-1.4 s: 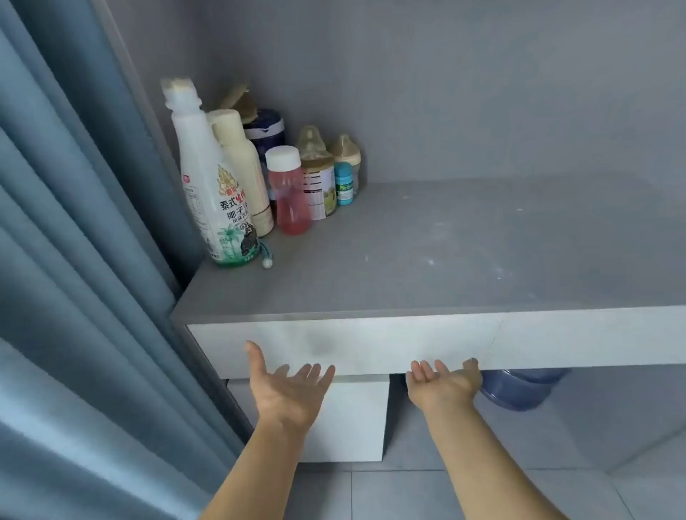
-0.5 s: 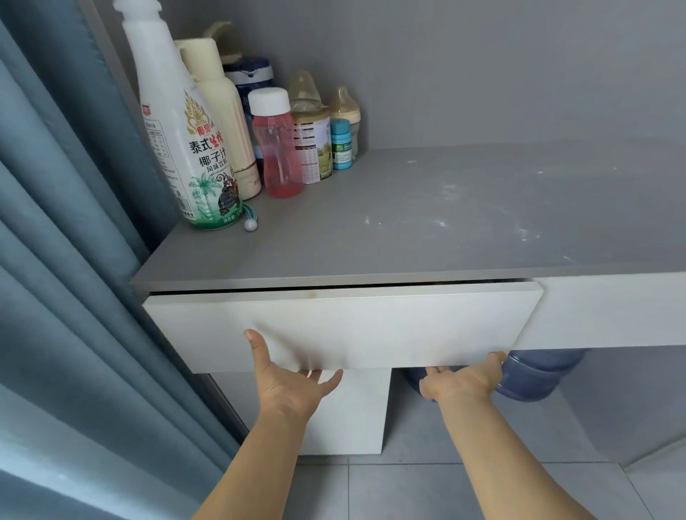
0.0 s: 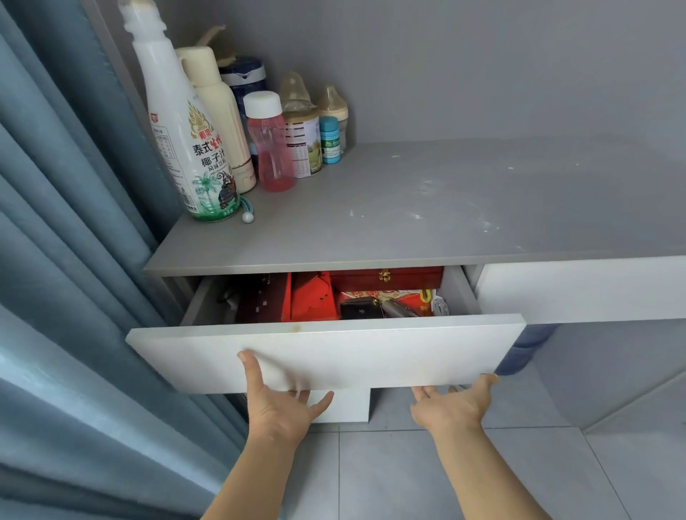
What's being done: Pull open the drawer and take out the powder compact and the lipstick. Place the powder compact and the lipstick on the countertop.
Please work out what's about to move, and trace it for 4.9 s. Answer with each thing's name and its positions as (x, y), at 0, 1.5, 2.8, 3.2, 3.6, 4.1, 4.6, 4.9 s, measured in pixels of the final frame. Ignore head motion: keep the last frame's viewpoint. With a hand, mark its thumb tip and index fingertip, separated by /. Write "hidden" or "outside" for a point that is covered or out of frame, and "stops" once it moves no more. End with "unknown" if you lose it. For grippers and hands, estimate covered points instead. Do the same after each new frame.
square powder compact: (361, 309) (361, 309) (361, 309) (361, 309) (373, 342) (364, 338) (435, 256) (561, 188)
silver lipstick cap: (393, 309) (393, 309) hidden hidden hidden (406, 323) (549, 207) outside
left hand: (248, 340)/(271, 360) (354, 326)/(309, 290) (363, 371)/(358, 327) (370, 353)/(360, 309) (364, 361)/(356, 316) (360, 357)/(350, 313) (444, 282)/(418, 239) (577, 214)/(537, 171)
right hand: (491, 362)/(448, 366) (424, 333)/(444, 293) (386, 379)/(373, 329) (393, 359)/(385, 310) (415, 351)/(405, 330) (406, 350)/(410, 330) (492, 258)/(516, 259) (645, 187)/outside

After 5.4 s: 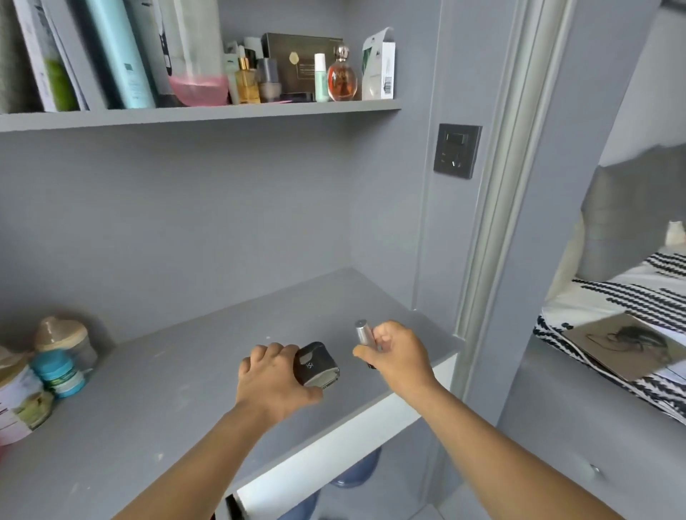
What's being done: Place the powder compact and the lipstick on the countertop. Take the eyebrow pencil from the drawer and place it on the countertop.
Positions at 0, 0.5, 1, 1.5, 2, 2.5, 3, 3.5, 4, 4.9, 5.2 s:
square powder compact: (315, 366) (348, 308) (368, 311) (355, 336) stops
black lipstick tube: hidden (409, 310) hidden hidden hidden (389, 323) stops
silver lipstick cap: (364, 333) (406, 287) (409, 290) (392, 309) stops
left hand: (321, 388)/(307, 359) (357, 319)/(339, 299) (379, 318)/(360, 300) (364, 342)/(346, 323) (364, 340)/(342, 313) (339, 326)/(323, 309) (275, 382)/(265, 372) unknown
right hand: (353, 349)/(369, 347) (396, 300)/(408, 300) (403, 302)/(409, 301) (386, 318)/(392, 317) (382, 320)/(389, 307) (393, 294)/(399, 286) (335, 312)/(332, 304) unknown

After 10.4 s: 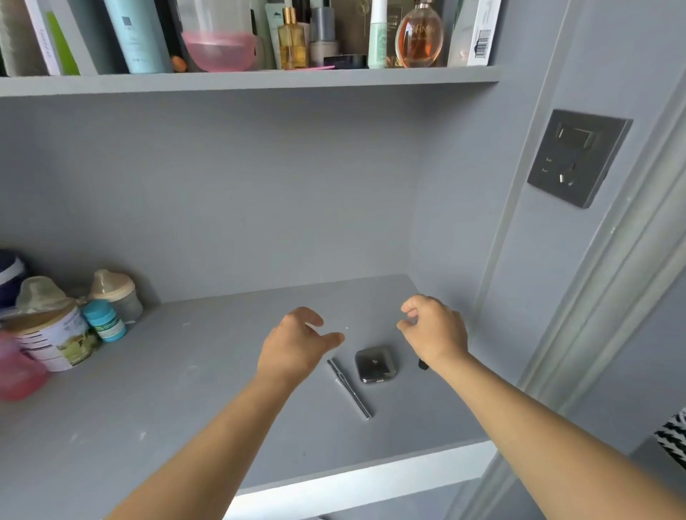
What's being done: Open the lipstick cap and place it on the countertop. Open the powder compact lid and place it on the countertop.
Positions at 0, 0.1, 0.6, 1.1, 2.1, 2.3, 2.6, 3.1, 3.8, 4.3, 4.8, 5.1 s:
square powder compact: (375, 365) (375, 365) (375, 365) (375, 365) (375, 365) (375, 365) (375, 365) (375, 365) (375, 365) (375, 365) (378, 363) (378, 350)
black lipstick tube: (423, 365) (423, 365) (423, 365) (425, 362) (369, 291) (323, 298) (264, 325) (257, 342) (263, 351) stops
silver lipstick cap: (427, 349) (427, 349) (427, 349) (429, 343) (379, 249) (343, 241) (307, 301) (296, 336) stops
left hand: (340, 332)/(322, 322) (346, 323)/(327, 314) (397, 322)/(380, 308) (429, 363)/(409, 350) (373, 292)/(369, 291) (326, 300)/(322, 299) (268, 328)/(264, 325) (261, 348)/(257, 343) (264, 353)/(245, 349) (328, 355)/(308, 343) (373, 364)/(356, 349) (370, 349)/(358, 347)
right hand: (409, 319)/(405, 307) (415, 310)/(411, 300) (433, 309)/(436, 303) (422, 346)/(432, 346) (370, 243)/(383, 256) (335, 239)/(344, 250) (302, 305)/(305, 303) (291, 341)/(294, 338) (308, 328)/(316, 310) (374, 348)/(377, 325) (377, 385)/(370, 341) (377, 371)/(370, 329)

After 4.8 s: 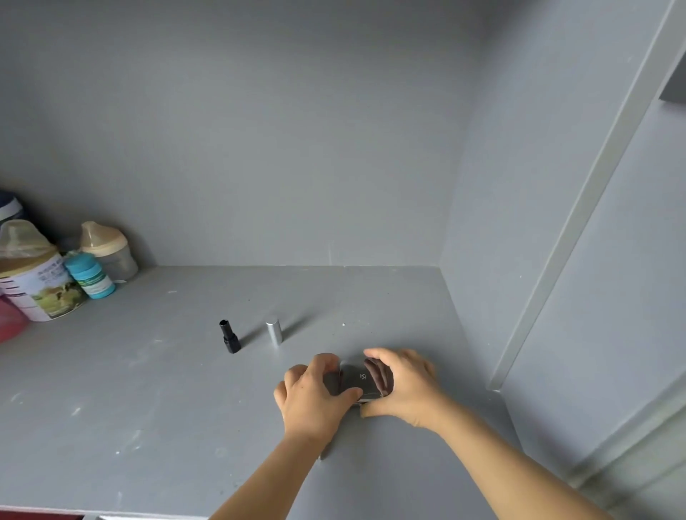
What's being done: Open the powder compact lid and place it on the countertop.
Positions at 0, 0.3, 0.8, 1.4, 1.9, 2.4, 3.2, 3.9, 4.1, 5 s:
square powder compact: (364, 381) (363, 363) (339, 263) (357, 268) (348, 269) (352, 266) (347, 326) (342, 333) (342, 333) (340, 326)
slim silver eyebrow pencil: (325, 450) (325, 450) (325, 450) (325, 450) (325, 450) (325, 450) (325, 450) (325, 450) (325, 450) (322, 402)
left hand: (357, 380)/(339, 356) (354, 360)/(341, 354) (312, 259)/(365, 262) (332, 263)/(386, 266) (325, 254)/(374, 269) (349, 260)/(352, 250) (353, 349)/(340, 307) (348, 352)/(333, 316) (349, 352)/(332, 319) (326, 389)/(304, 388)
right hand: (356, 410)/(363, 347) (354, 393)/(361, 332) (328, 294)/(347, 231) (355, 265)/(355, 240) (352, 258)/(351, 253) (362, 253)/(349, 248) (353, 288)/(350, 301) (343, 303)/(346, 305) (345, 309)/(351, 296) (347, 327)/(353, 315)

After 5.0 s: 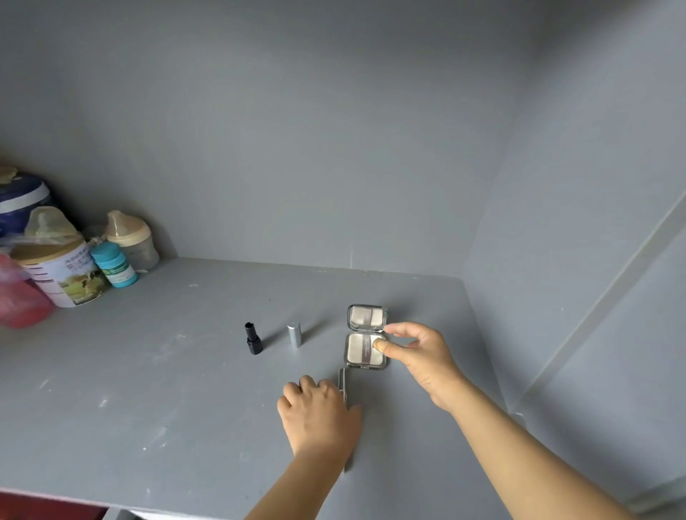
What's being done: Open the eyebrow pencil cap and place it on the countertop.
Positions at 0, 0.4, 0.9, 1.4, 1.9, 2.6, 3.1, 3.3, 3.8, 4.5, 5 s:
slim silver eyebrow pencil: (345, 413) (351, 375) (353, 276) (357, 252) (367, 249) (360, 230) (355, 210) (351, 210) (346, 211) (353, 212) (343, 213)
left hand: (350, 400)/(326, 396) (353, 367)/(344, 370) (353, 271)/(350, 282) (358, 252)/(356, 256) (355, 256)/(360, 267) (361, 241)/(369, 242) (358, 227)/(367, 229) (354, 228)/(363, 232) (354, 219)/(361, 233) (372, 219)/(379, 214) (358, 235)/(374, 237)
right hand: (374, 341)/(380, 328) (369, 339)/(374, 336) (361, 246)/(358, 259) (359, 223)/(360, 248) (368, 232)/(376, 257) (366, 206)/(363, 226) (359, 187)/(358, 187) (355, 185)/(354, 188) (352, 167)/(351, 172) (338, 183)/(342, 173) (336, 186)/(340, 177)

